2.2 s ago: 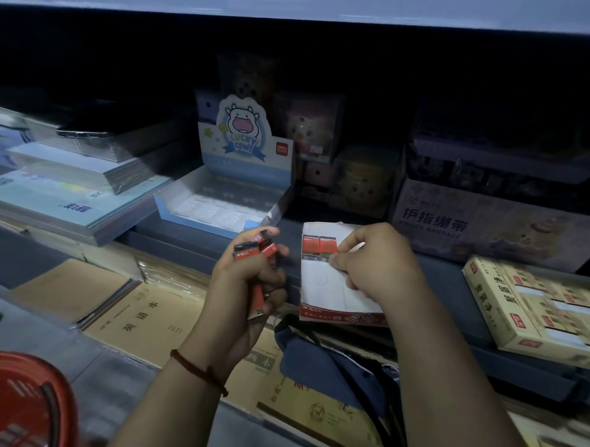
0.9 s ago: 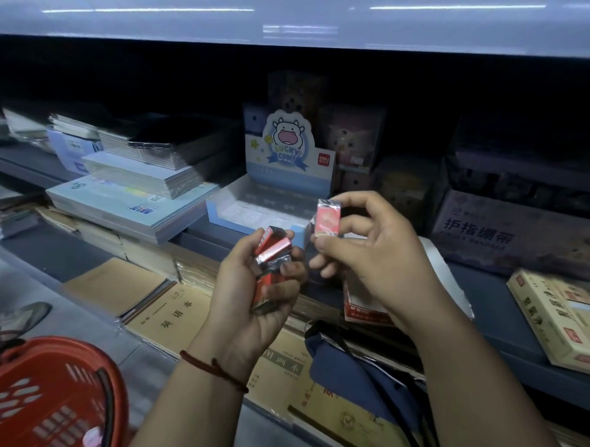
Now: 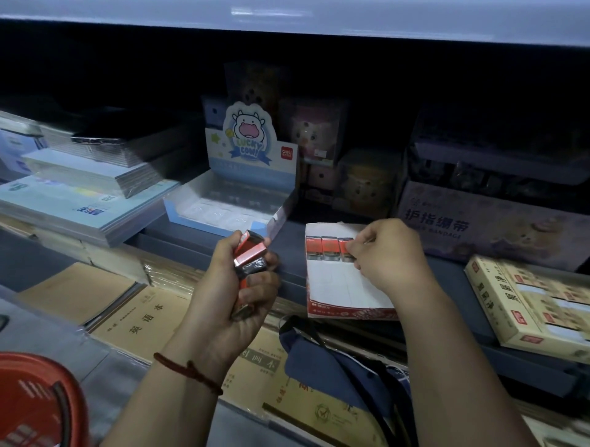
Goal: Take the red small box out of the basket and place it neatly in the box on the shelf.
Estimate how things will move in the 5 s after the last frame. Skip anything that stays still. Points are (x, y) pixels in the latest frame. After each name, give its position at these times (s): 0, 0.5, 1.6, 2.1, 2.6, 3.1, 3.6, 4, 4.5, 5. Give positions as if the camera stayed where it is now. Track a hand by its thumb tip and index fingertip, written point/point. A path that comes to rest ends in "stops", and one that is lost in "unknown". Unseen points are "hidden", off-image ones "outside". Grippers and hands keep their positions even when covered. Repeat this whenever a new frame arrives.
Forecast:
handful of small red boxes: (249, 269) (253, 275) (259, 280) (267, 276) (270, 273) (258, 286) (267, 281) (274, 278) (272, 280) (271, 275)
small red box: hidden hidden (363, 235) (362, 252) (363, 250) (365, 249) stops
small red box: hidden hidden hidden hidden (289, 245) (305, 237) (383, 243) (387, 249) (382, 260) (375, 255)
left hand: (250, 230)/(266, 244) (256, 229)/(279, 244) (271, 247)/(289, 239) (282, 238)/(294, 239) (283, 241)/(297, 236) (271, 253)/(299, 237) (288, 251)/(294, 229) (293, 256)/(297, 235) (293, 253)/(300, 235) (292, 253)/(302, 248)
right hand: (354, 241)/(354, 249) (316, 230)/(309, 216) (372, 233)/(378, 238) (373, 262)/(379, 268) (334, 226)/(329, 213) (311, 246)/(314, 229) (385, 236)/(393, 244) (389, 241)/(394, 249) (384, 267)/(375, 254) (373, 264)/(390, 248)

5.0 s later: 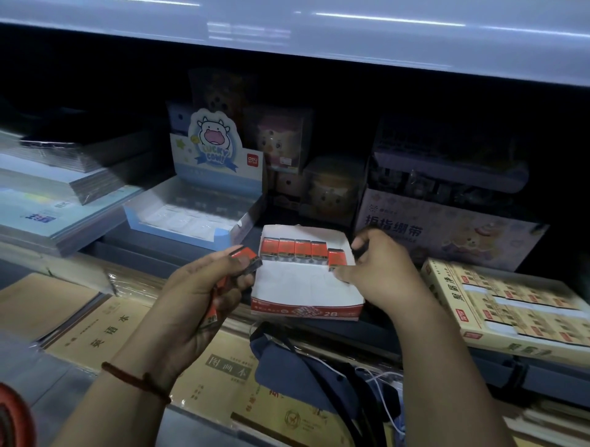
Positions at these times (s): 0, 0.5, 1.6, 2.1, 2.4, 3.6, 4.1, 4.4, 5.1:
red and white display box: (307, 273) (305, 270) (290, 270) stops
handful of small red boxes: (230, 281) (233, 284) (197, 294) (197, 287) (204, 295) hidden hidden hidden hidden
small red box: (245, 260) (256, 257) (272, 278) (262, 268) (260, 268) (254, 268) stops
small red box: hidden hidden hidden hidden hidden (294, 256) (280, 278) (278, 272) (277, 268)
small red box: hidden hidden hidden hidden hidden (220, 252) (225, 257) (229, 261) (243, 255)
left hand: (250, 260)/(263, 254) (255, 266)/(260, 239) (214, 254)/(220, 243) (214, 242)/(206, 246) (189, 235)/(207, 243) (222, 252)/(232, 245) (223, 257)/(222, 247) (229, 260)/(227, 253) (240, 258)/(239, 244)
right hand: (335, 268)/(350, 252) (333, 257)/(354, 271) (266, 275)/(280, 264) (263, 280)/(272, 270) (237, 257)/(244, 243) (300, 242)/(295, 239) (282, 289)/(290, 269) (284, 286)/(286, 273) (248, 248)/(244, 239)

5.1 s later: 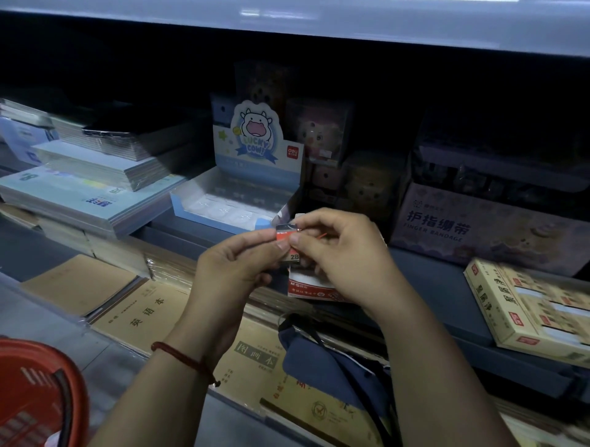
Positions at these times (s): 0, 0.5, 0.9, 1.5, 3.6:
small red box: (288, 244) (338, 262) (335, 258) hidden hidden
left hand: (288, 247)/(283, 234) (318, 286)/(306, 249) (319, 302)/(303, 276) (255, 308)/(253, 263) outside
right hand: (293, 238)/(289, 229) (340, 250)/(350, 258) (329, 267)/(339, 260) (310, 257)/(312, 234) outside

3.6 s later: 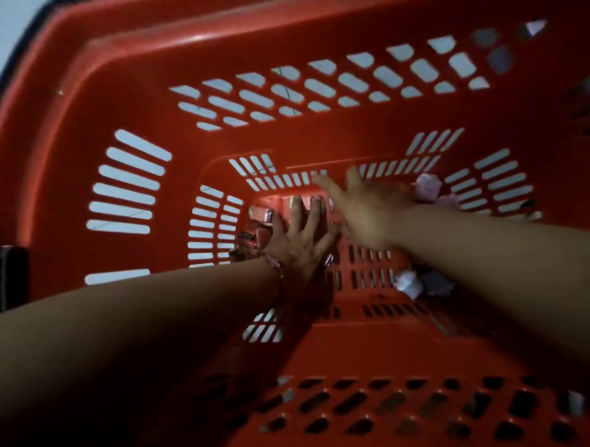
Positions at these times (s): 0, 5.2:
left hand: (328, 288)/(337, 216) (377, 120)/(371, 151)
right hand: (341, 222)/(315, 169) (407, 160)/(413, 173)

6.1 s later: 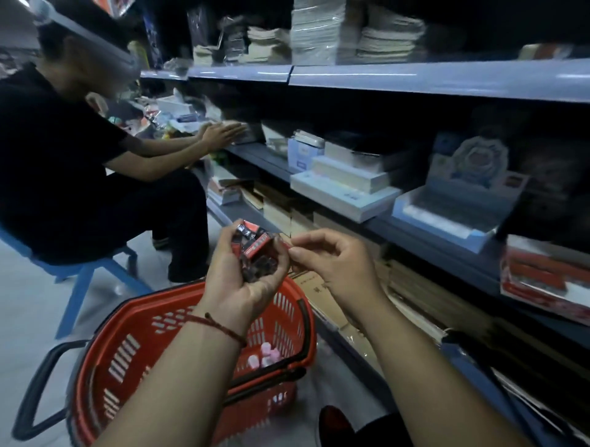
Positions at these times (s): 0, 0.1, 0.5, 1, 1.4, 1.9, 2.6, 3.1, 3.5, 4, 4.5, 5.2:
handful of small red boxes: (254, 251) (268, 243) (336, 241) (442, 256) (463, 255) (495, 268) (501, 266) (492, 264) (488, 266) (495, 269) stops
small red box: (285, 242) (299, 238) (382, 219) (487, 231) (526, 242) outside (581, 286) hidden hidden hidden (584, 286) hidden
small red box: hidden hidden hidden hidden hidden hidden (511, 252) (501, 248) (507, 249) (557, 256) outside hidden
left hand: (251, 214)/(270, 229) (265, 208)/(284, 223) (336, 209)/(340, 220) (445, 225)/(448, 237) (471, 223)/(471, 235) (508, 239)/(511, 248) (517, 236)/(519, 249) (503, 234)/(511, 246) (500, 235)/(508, 250) (511, 236)/(509, 246) (515, 239)/(511, 245) (510, 236)/(511, 247)
right hand: (293, 254)/(295, 245) (309, 245)/(310, 238) (395, 228)/(396, 222) (494, 242)/(500, 231) (536, 246)/(531, 231) outside outside/(588, 274) (523, 246)/(526, 243) (516, 251)/(512, 245) (570, 264)/(566, 253) outside (537, 259)/(536, 261)

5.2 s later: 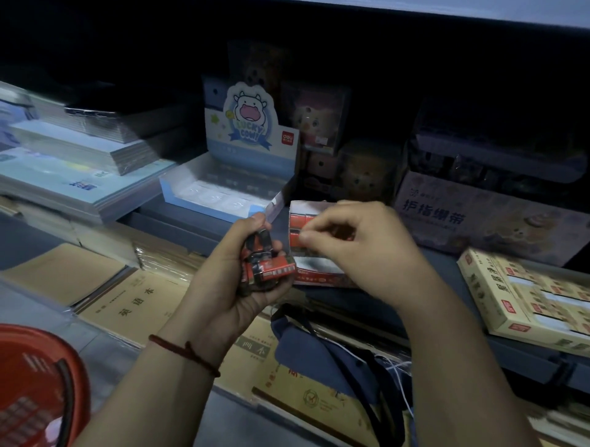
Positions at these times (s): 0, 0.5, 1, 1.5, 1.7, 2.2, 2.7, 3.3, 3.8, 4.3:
handful of small red boxes: (265, 261) (244, 256) (243, 260) (246, 262) (247, 262) (245, 261) (248, 264) stops
small red box: (275, 267) (275, 235) (313, 227) (304, 261) (300, 260) (299, 260) hidden hidden (298, 261) (298, 261)
small red box: hidden hidden hidden hidden hidden hidden (251, 243) (286, 219) (327, 260) (317, 264)
left hand: (270, 215)/(278, 226) (256, 208)/(263, 226) (254, 213)/(261, 228) (256, 215)/(262, 230) (258, 214)/(264, 231) (257, 214)/(263, 231) (261, 214)/(278, 229) (259, 217)/(264, 231) (264, 223)/(265, 233) (251, 218)/(266, 234)
right hand: (302, 236)/(300, 240) (286, 237)/(285, 232) (329, 228)/(324, 220) (303, 259)/(325, 270) (293, 256)/(314, 270) (296, 257)/(293, 247) (254, 240)/(262, 234) (299, 224)/(301, 224) (329, 247)/(319, 245) (318, 258)/(323, 254)

